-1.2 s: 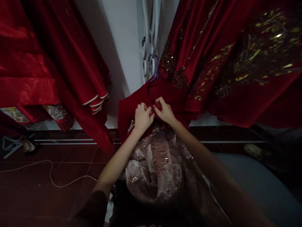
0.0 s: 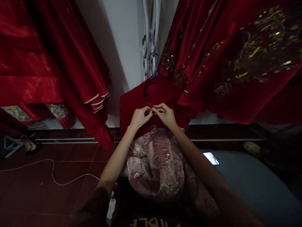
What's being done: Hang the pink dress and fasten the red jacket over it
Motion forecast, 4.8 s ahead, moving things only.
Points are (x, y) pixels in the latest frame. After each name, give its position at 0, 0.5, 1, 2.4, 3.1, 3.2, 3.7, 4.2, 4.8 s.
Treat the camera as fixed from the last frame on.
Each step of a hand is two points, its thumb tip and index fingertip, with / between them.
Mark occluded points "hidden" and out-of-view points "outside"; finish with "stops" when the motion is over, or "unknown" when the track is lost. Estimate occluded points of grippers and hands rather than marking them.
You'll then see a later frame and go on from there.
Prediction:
left hand: (152, 113)/(154, 111) (152, 112)/(154, 112) (153, 112)/(154, 112) (140, 116)/(137, 116) (139, 115)/(140, 113) (139, 116)/(140, 112) (139, 116)/(140, 113) (138, 117)/(139, 114) (144, 128)/(141, 125)
right hand: (154, 110)/(155, 108) (154, 111)/(155, 107) (154, 111)/(156, 106) (146, 120)/(145, 119) (144, 115)/(141, 114) (143, 113)/(141, 112) (142, 113)/(140, 112) (144, 114)/(142, 113) (158, 125)/(159, 122)

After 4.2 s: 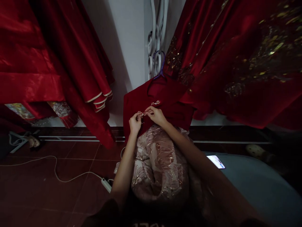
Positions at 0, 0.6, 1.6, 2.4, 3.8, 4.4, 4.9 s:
left hand: (141, 117)/(143, 114) (147, 129)/(144, 125) (147, 131)/(145, 127) (151, 131)/(150, 129) (152, 133)/(152, 130) stops
right hand: (147, 114)/(146, 113) (162, 126)/(163, 123) (150, 125)/(149, 122) (154, 128)/(152, 126) (152, 129)/(151, 126) (161, 132)/(160, 130) (159, 135)/(156, 128)

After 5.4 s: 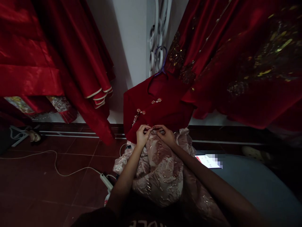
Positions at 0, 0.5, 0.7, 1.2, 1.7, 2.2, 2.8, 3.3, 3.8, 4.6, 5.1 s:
left hand: (153, 129)/(151, 128) (149, 127)/(150, 127) (148, 126)/(148, 124) (141, 113)/(142, 113) (143, 111)/(142, 112) (142, 111)/(144, 111) (142, 113)/(142, 111) (142, 110)/(144, 111) (156, 103)/(156, 98) (159, 102)/(157, 102) (161, 100)/(159, 100)
right hand: (158, 132)/(155, 127) (157, 133)/(155, 125) (157, 133)/(155, 126) (158, 133)/(155, 126) (158, 133)/(155, 126) (158, 133)/(155, 126) (158, 133)/(156, 127) (158, 133)/(156, 126) (158, 133)/(155, 126) (159, 132)/(156, 127) (163, 114)/(161, 115)

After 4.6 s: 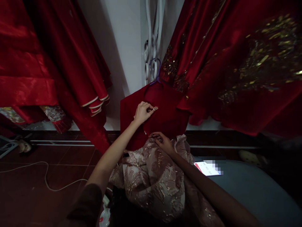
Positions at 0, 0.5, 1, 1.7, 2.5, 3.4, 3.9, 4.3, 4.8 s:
red jacket: (157, 112) (156, 114) (160, 109) (158, 96) (163, 105) (128, 132) stops
pink brocade dress: (156, 175) (156, 175) (156, 175) (156, 175) (156, 175) (158, 161) stops
purple wire hanger: (157, 79) (157, 79) (157, 79) (157, 79) (156, 93) (157, 95) stops
left hand: (155, 110)/(153, 109) (157, 108)/(155, 108) (142, 105)/(141, 97) (126, 105)/(127, 99) unknown
right hand: (156, 140)/(153, 134) (160, 122)/(158, 122) (147, 101)/(158, 101) (174, 95)/(176, 98) (177, 93)/(182, 98) (188, 100)/(185, 98) (192, 97)/(193, 95) (197, 119)/(199, 119) (194, 112)/(193, 111)

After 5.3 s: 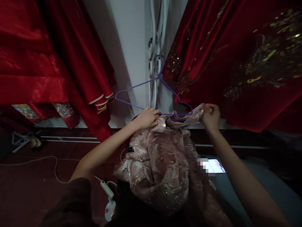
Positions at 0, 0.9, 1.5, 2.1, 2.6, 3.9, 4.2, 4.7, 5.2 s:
red jacket: (130, 137) (130, 137) (130, 137) (130, 137) (130, 137) (134, 128) (130, 129) (128, 114) (137, 118)
purple wire hanger: (157, 93) (157, 93) (164, 93) (165, 91) hidden (162, 92) stops
left hand: (159, 121)/(155, 121) (165, 118)/(162, 117) (171, 112)/(171, 114) (123, 114)/(124, 114) (123, 112)/(124, 112) (134, 129)/(134, 124) (130, 118)/(128, 119) (139, 83)/(136, 85) (141, 86)/(140, 92)
right hand: (206, 107)/(205, 106) (203, 91)/(202, 91) (186, 89)/(184, 87) (189, 84)/(188, 85) unknown

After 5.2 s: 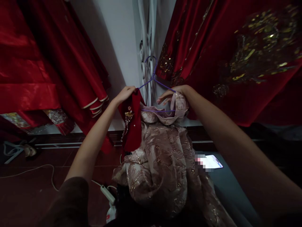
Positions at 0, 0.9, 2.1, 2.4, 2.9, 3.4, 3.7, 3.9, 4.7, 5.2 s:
red jacket: (132, 120) (126, 119) (126, 115) (138, 100) (148, 101) (147, 105) (146, 100) (147, 103) (149, 105) (150, 104)
purple wire hanger: (153, 93) (152, 92) (151, 91) (151, 91) (151, 78) stops
left hand: (135, 87)/(134, 93) (134, 88)/(132, 93) (135, 86)/(133, 91) (135, 93)/(134, 93) (136, 96)/(136, 92) (140, 97)/(138, 94) (139, 100)/(137, 98) (153, 113)/(152, 111) (148, 115)/(148, 113) (151, 115)/(150, 114)
right hand: (156, 97)/(159, 97) (150, 102)/(146, 105) (151, 100)/(152, 95) (162, 91)/(162, 85) (200, 96)/(199, 89) (146, 102)/(150, 101) (157, 108)/(163, 108) (156, 111)/(161, 109) (153, 114)/(152, 110) (153, 113)/(152, 110)

